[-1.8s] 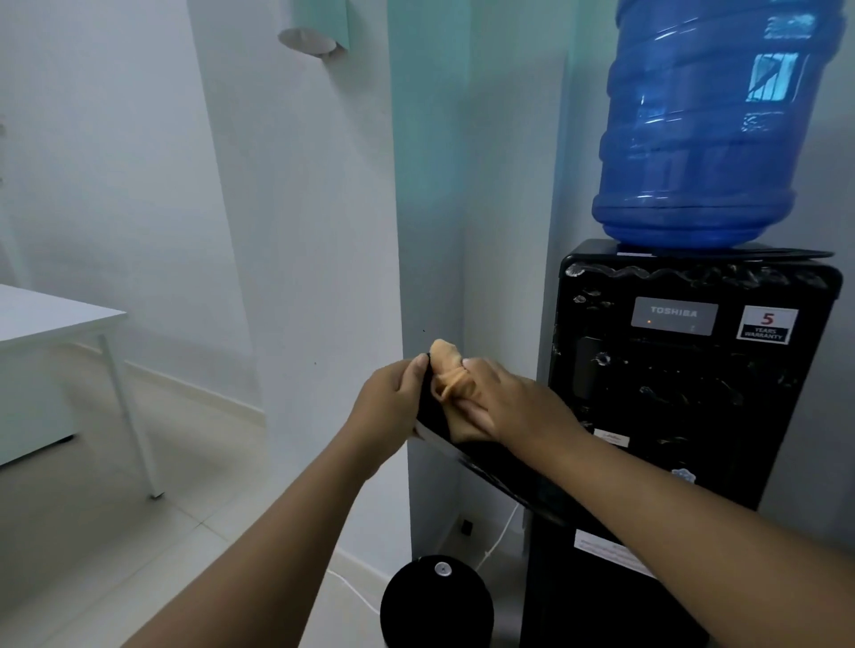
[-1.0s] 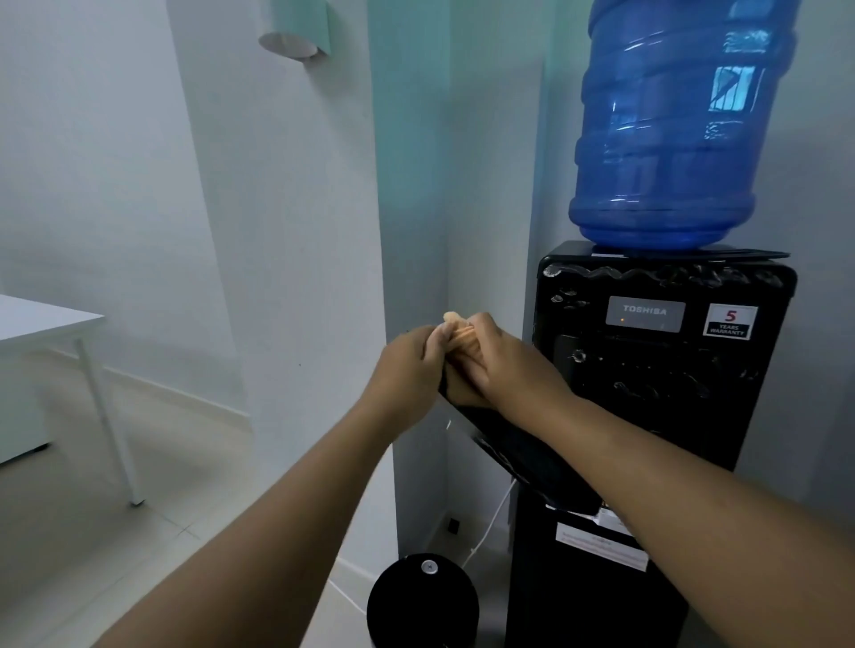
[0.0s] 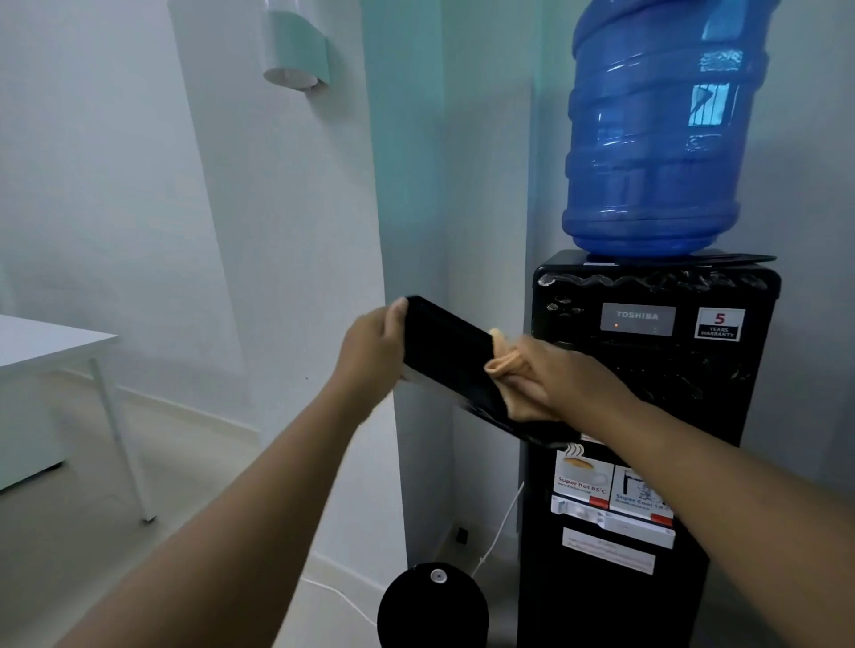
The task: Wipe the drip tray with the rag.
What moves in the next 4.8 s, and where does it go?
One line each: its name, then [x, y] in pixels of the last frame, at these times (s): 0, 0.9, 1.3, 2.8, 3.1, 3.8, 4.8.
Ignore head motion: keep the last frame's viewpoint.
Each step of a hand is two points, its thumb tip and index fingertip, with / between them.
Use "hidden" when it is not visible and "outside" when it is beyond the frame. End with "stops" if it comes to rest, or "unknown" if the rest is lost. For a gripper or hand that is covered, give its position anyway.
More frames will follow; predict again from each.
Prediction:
black plastic drip tray: [481, 377] [490, 358] [514, 385] [505, 404] [529, 421] [473, 353] [490, 416]
orange rag: [510, 374] [540, 367] [530, 370] [491, 374] [470, 370] [511, 386] [516, 385]
left hand: [403, 300]/[421, 335] [399, 284]/[422, 311] [435, 296]/[456, 316] [416, 310]/[444, 336] [438, 310]/[468, 342] [367, 291]/[397, 322] [407, 349]/[420, 378]
right hand: [499, 378]/[516, 363] [521, 360]/[549, 350] [514, 345]/[538, 350] [500, 385]/[491, 326] [473, 361]/[482, 362] [528, 384]/[497, 381] [501, 396]/[518, 408]

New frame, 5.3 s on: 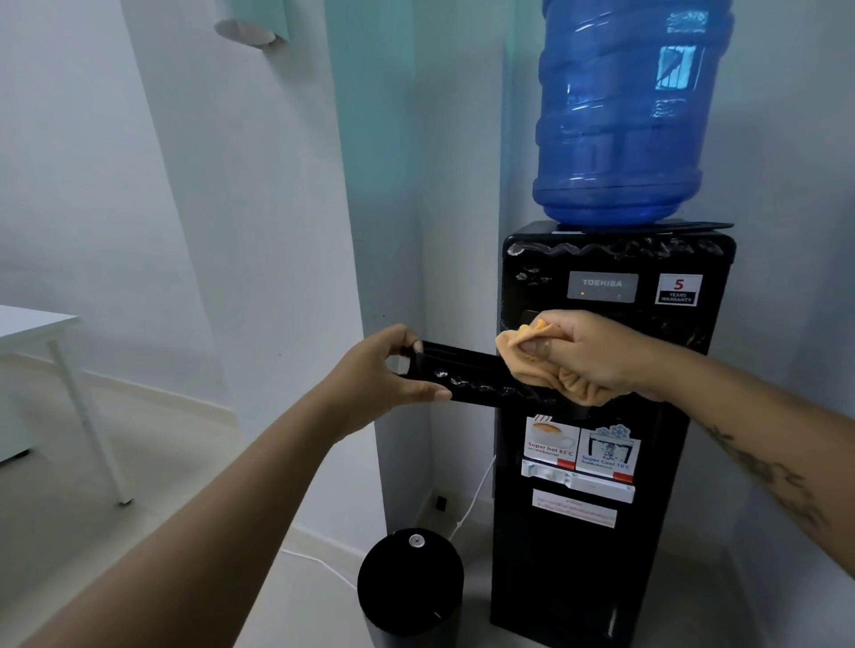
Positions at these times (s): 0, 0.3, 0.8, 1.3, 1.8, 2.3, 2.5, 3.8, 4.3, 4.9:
black plastic drip tray: [497, 377] [501, 362] [525, 354] [548, 341] [541, 328] [528, 333] [525, 330] [499, 344] [530, 309] [564, 314]
orange rag: [541, 362] [524, 324] [532, 311] [468, 329] [524, 317] [584, 318] [551, 297] [627, 286] [502, 312] [473, 335]
left hand: [448, 391]/[421, 363] [456, 376]/[421, 353] [474, 390]/[450, 338] [475, 368]/[452, 340] [475, 371]/[460, 343] [466, 371]/[451, 350] [479, 370]/[460, 343] [430, 381]/[416, 359] [471, 357]/[449, 334] [486, 369]/[472, 342]
right hand: [518, 341]/[534, 356] [519, 320]/[533, 329] [530, 296]/[559, 322] [461, 348]/[457, 316] [505, 320]/[511, 299] [576, 292]/[583, 305] [536, 273]/[548, 290] [625, 236]/[639, 264] [494, 303]/[510, 266] [462, 321]/[481, 308]

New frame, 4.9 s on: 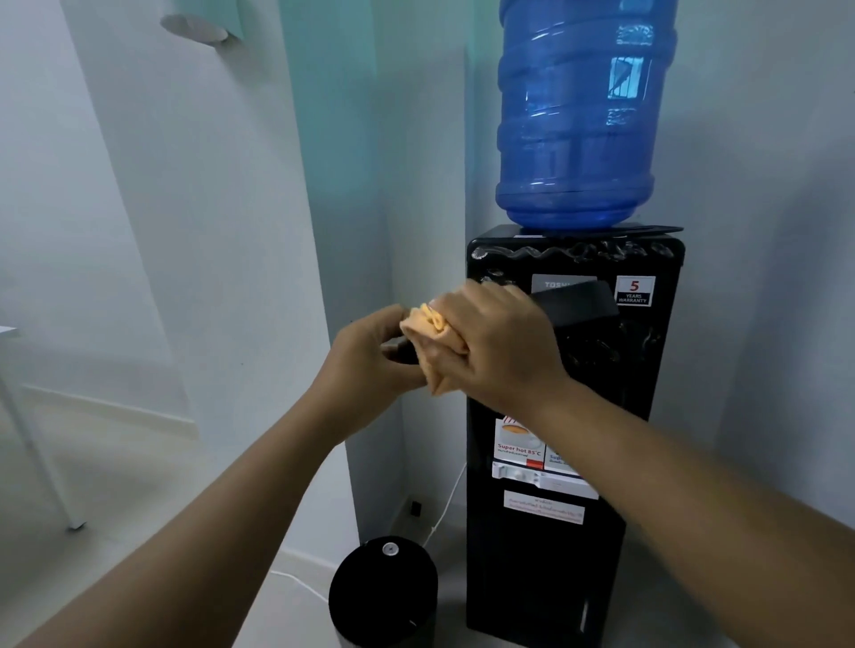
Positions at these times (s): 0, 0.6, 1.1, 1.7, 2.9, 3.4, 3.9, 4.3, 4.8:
black plastic drip tray: [521, 318] [458, 323] [441, 340] [470, 298] [491, 316] [499, 318] [478, 292] [440, 323] [452, 338]
orange rag: [433, 341] [555, 291] [537, 311] [454, 312] [410, 322] [411, 319] [393, 305] [452, 300] [558, 347]
left hand: [446, 375]/[432, 348] [376, 332]/[376, 324] [393, 371]/[369, 300] [436, 344]/[392, 279] [446, 354]/[416, 306] [447, 361]/[431, 326] [435, 343]/[410, 312] [432, 355]/[389, 302] [415, 356]/[383, 316]
right hand: [421, 327]/[441, 314] [561, 237]/[543, 242] [535, 264]/[523, 285] [457, 321]/[452, 267] [403, 318]/[388, 285] [397, 330]/[392, 305] [387, 340]/[372, 311] [455, 279]/[442, 259] [559, 286]/[545, 291]

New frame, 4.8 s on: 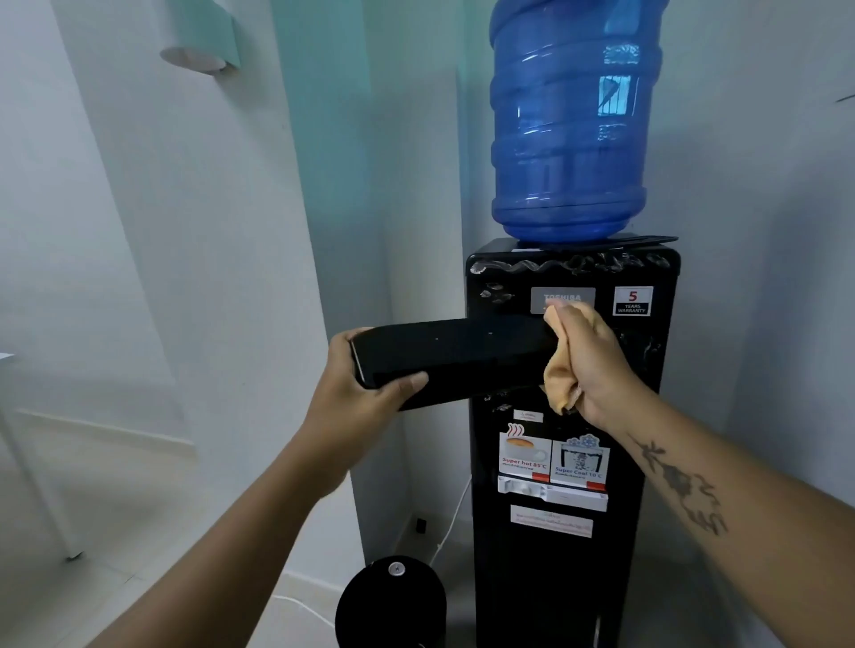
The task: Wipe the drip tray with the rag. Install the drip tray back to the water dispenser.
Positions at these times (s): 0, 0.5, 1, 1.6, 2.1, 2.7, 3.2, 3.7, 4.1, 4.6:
black plastic drip tray: [457, 358] [504, 433] [553, 515] [556, 459] [548, 502] stops
orange rag: [561, 361] [611, 440] [643, 557] [622, 490] [615, 536] [500, 477] [574, 513] [558, 502] [496, 476] [598, 506]
left hand: [419, 375]/[386, 336] [423, 376]/[452, 411] [472, 480]/[485, 497] [486, 435]/[496, 451] [489, 472]/[497, 486] [486, 482]/[502, 497] [489, 480]/[505, 487] [491, 481]/[506, 488] [490, 481]/[506, 489] [489, 482]/[502, 494]
right hand: [560, 300]/[545, 305] [602, 374]/[605, 415] [639, 503]/[633, 528] [627, 457]/[623, 463] [623, 500]/[619, 507] [494, 479]/[500, 476] [567, 506]/[574, 516] [553, 504]/[556, 499] [495, 481]/[499, 478] [605, 505]/[597, 500]

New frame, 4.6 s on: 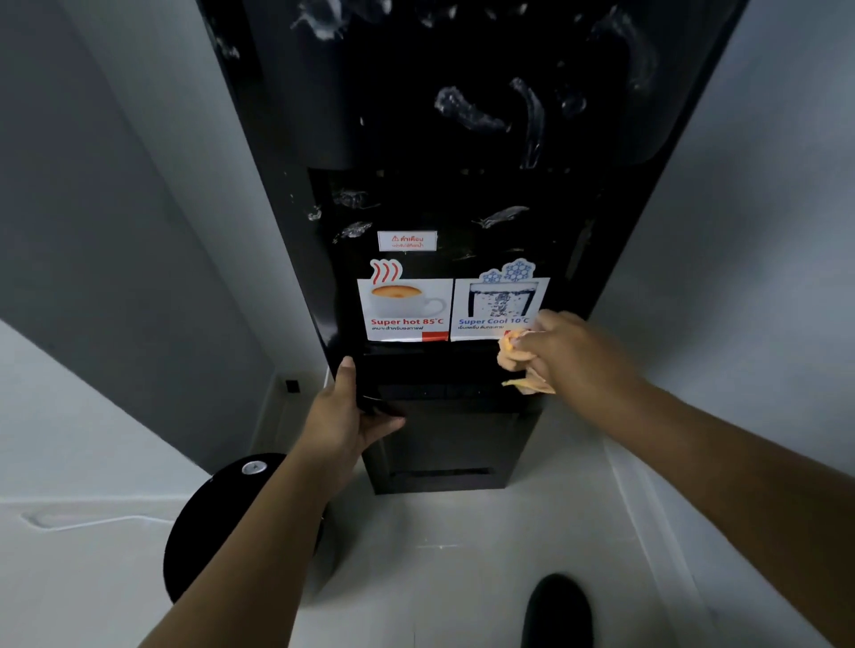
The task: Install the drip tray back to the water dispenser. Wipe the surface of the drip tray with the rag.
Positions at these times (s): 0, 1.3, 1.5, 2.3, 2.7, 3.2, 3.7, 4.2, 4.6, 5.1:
orange rag: [521, 358] hidden hidden hidden outside [598, 370] [470, 337] [436, 355] [451, 342] [447, 361]
black slotted drip tray grille: hidden outside outside hidden outside [434, 422] [425, 423] [407, 441] [415, 436] [413, 436]

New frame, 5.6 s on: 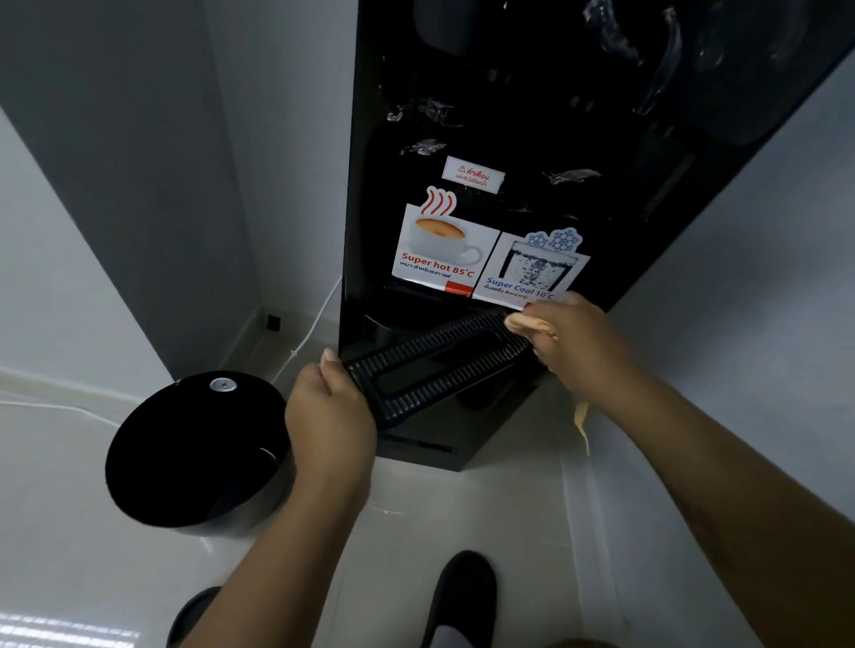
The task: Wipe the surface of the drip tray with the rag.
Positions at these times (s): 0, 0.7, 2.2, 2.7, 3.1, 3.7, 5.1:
orange rag: [530, 326] [477, 313] [450, 369] [489, 324] [475, 333] [520, 317] [453, 327]
black slotted drip tray grille: [438, 366] [428, 366] [457, 367] [448, 372] [450, 373] [441, 358] [426, 347]
left hand: [322, 346]/[347, 393] [316, 345]/[337, 393] [346, 340]/[380, 369] [352, 340]/[384, 367] [353, 344]/[385, 372] [399, 428]/[380, 346] [338, 344]/[369, 344]
right hand: [526, 331]/[518, 329] [472, 323]/[468, 304] [456, 381]/[444, 349] [476, 354]/[470, 350] [460, 363]/[449, 356] [530, 338]/[523, 319] [469, 353]/[457, 341]

